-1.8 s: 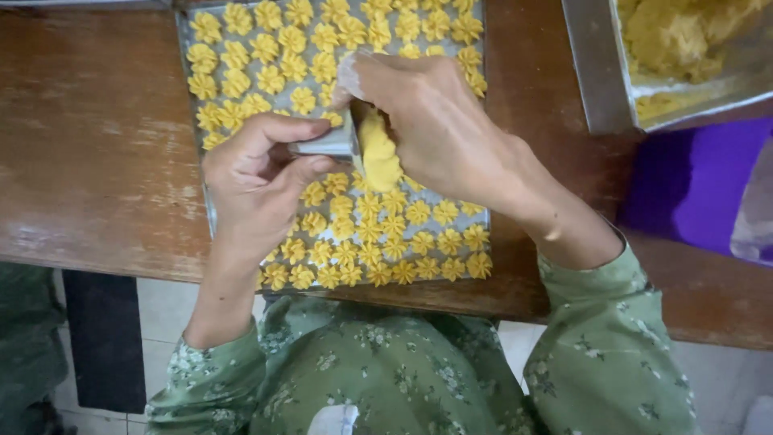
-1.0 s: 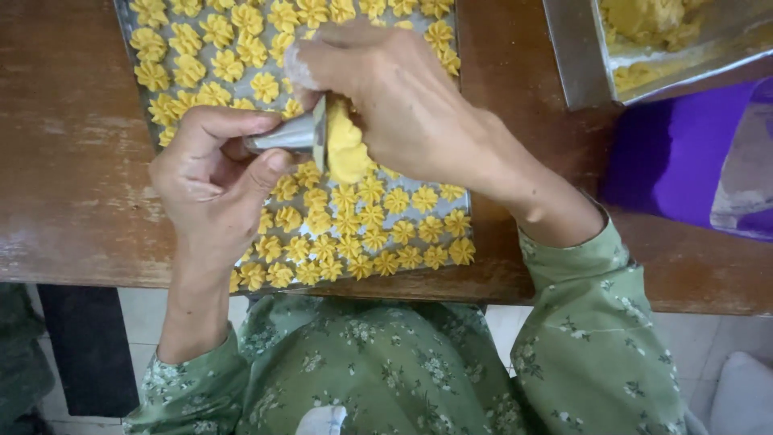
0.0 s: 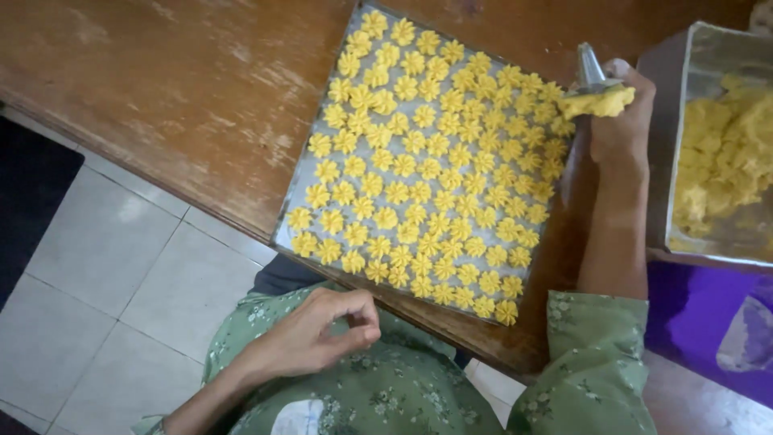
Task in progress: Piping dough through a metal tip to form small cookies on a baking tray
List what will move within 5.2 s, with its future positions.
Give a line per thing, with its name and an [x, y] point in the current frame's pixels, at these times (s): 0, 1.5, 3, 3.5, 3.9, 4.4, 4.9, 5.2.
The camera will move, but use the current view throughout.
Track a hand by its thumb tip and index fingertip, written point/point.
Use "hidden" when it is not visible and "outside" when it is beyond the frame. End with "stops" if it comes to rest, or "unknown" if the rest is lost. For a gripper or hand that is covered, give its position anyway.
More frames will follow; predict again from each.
metal baking tray of piped cookies: [425, 166] [446, 167] [474, 177] stops
metal piping tip: [592, 71] [606, 286] [647, 210] [575, 92] outside outside [438, 65] hidden
lump of yellow dough: [598, 103] [604, 313] [654, 237] [610, 137] [461, 18] [445, 44] [448, 99] [443, 100]
left hand: [381, 329]/[370, 342] [337, 165]/[337, 169] [375, 172]/[367, 184] [478, 92]/[494, 40] outside outside [448, 34]/[458, 29] [446, 56]/[467, 61]
right hand: [588, 78]/[590, 91] [578, 292]/[602, 301] [616, 217]/[628, 218] [620, 57]/[597, 102] outside [456, 10]/outside [453, 98]/[455, 87] [465, 95]/[440, 73]

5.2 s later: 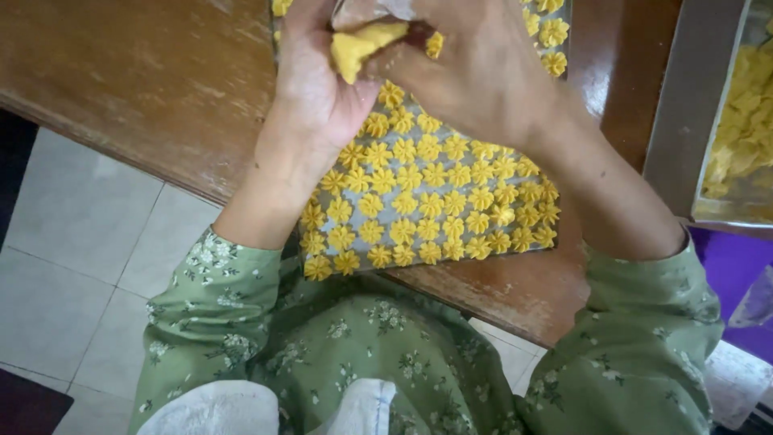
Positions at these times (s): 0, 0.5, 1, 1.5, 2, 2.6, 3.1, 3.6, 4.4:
metal piping tip: hidden hidden hidden hidden [293, 9] [321, 62] [315, 109] [329, 116] [380, 228]
lump of yellow dough: [362, 46] [376, 31] [364, 27] [370, 19] [307, 48] [341, 104] [348, 151] [363, 157] [398, 230]
left hand: outside outside outside outside outside [331, 62]/[367, 37] [323, 106]/[359, 71] [335, 111]/[372, 92] [361, 329]/[363, 242]
right hand: [386, 39]/[349, 14] [419, 16]/outside [414, 30]/[392, 19] [387, 52]/[389, 42] [380, 195]/[362, 213] [360, 85]/[370, 51] [358, 152]/[322, 106] [354, 155]/[324, 118] [389, 224]/[363, 221]

